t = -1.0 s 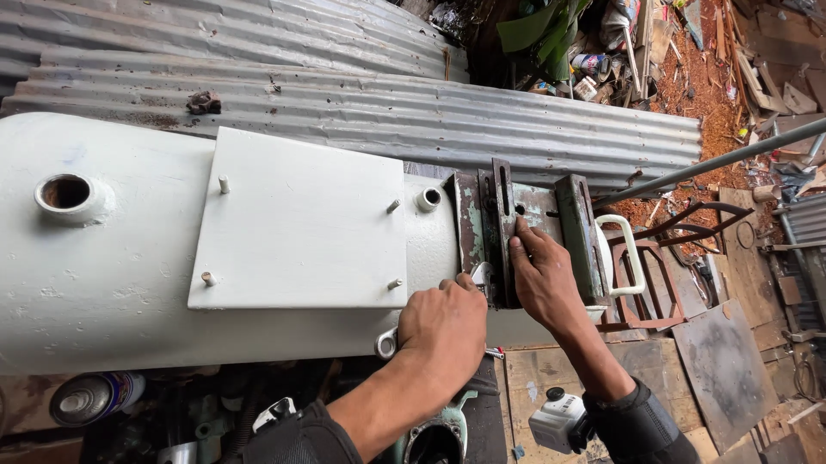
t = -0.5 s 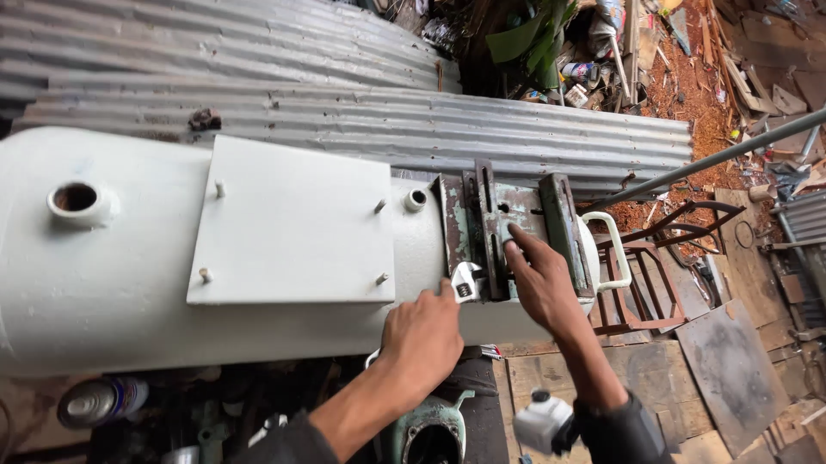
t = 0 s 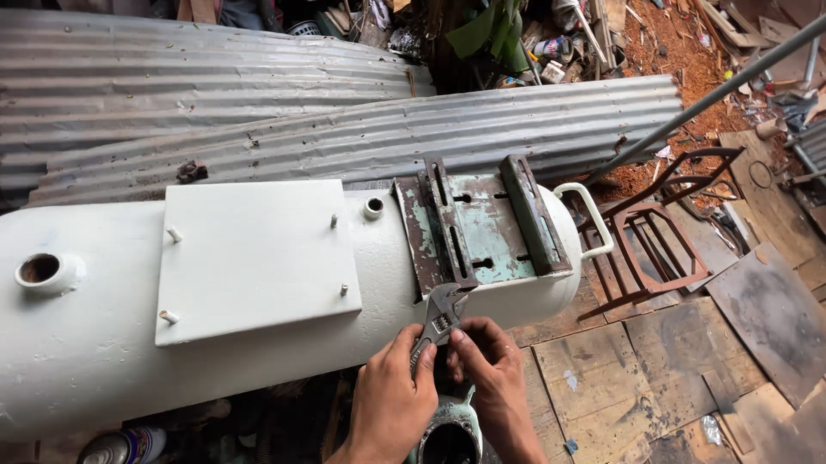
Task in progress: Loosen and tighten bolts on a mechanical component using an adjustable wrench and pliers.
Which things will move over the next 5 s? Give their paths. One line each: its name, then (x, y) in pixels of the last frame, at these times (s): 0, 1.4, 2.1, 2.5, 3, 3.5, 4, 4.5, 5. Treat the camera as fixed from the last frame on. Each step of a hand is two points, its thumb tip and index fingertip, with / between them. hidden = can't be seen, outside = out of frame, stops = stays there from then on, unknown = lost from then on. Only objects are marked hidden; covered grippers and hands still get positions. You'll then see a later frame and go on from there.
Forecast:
adjustable wrench: (427, 343) (429, 347) (413, 317) (414, 323) (417, 290) (414, 295) (412, 303) (406, 306) (404, 310)
left hand: (431, 352)/(422, 335) (429, 360)/(420, 338) (434, 309)/(430, 305) (433, 338)/(417, 283) (447, 296)/(446, 292) (447, 298)/(449, 296) (442, 297)/(440, 292) (433, 309)/(425, 292) (426, 314)/(426, 305)
right hand: (453, 336)/(451, 336) (451, 332)/(437, 325) (519, 281)/(512, 273) (499, 242)/(485, 245) (464, 214)/(462, 204) (492, 205)/(467, 203) (489, 207)/(468, 204) (462, 210)/(457, 204) (476, 209)/(460, 207)

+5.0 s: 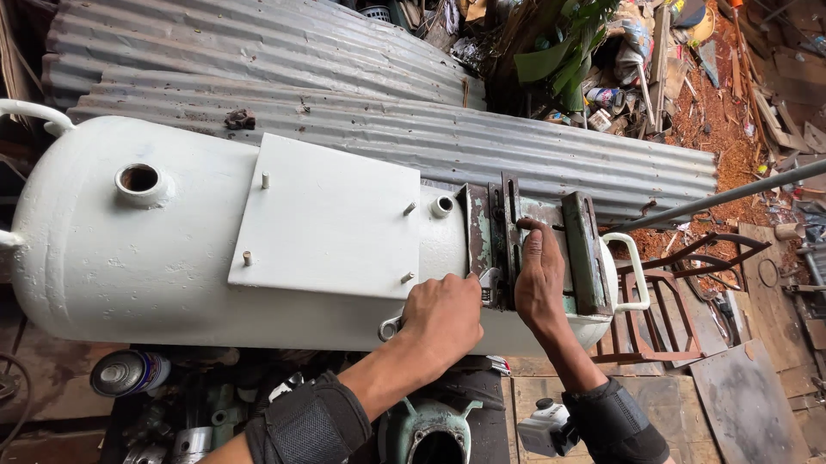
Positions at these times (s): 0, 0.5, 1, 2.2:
left hand: (463, 317)/(463, 308) (476, 317)/(470, 304) (467, 317)/(463, 304) (445, 302)/(405, 339)
right hand: (542, 231)/(520, 224) (540, 230)/(520, 225) (531, 231)/(513, 223) (514, 219)/(507, 222)

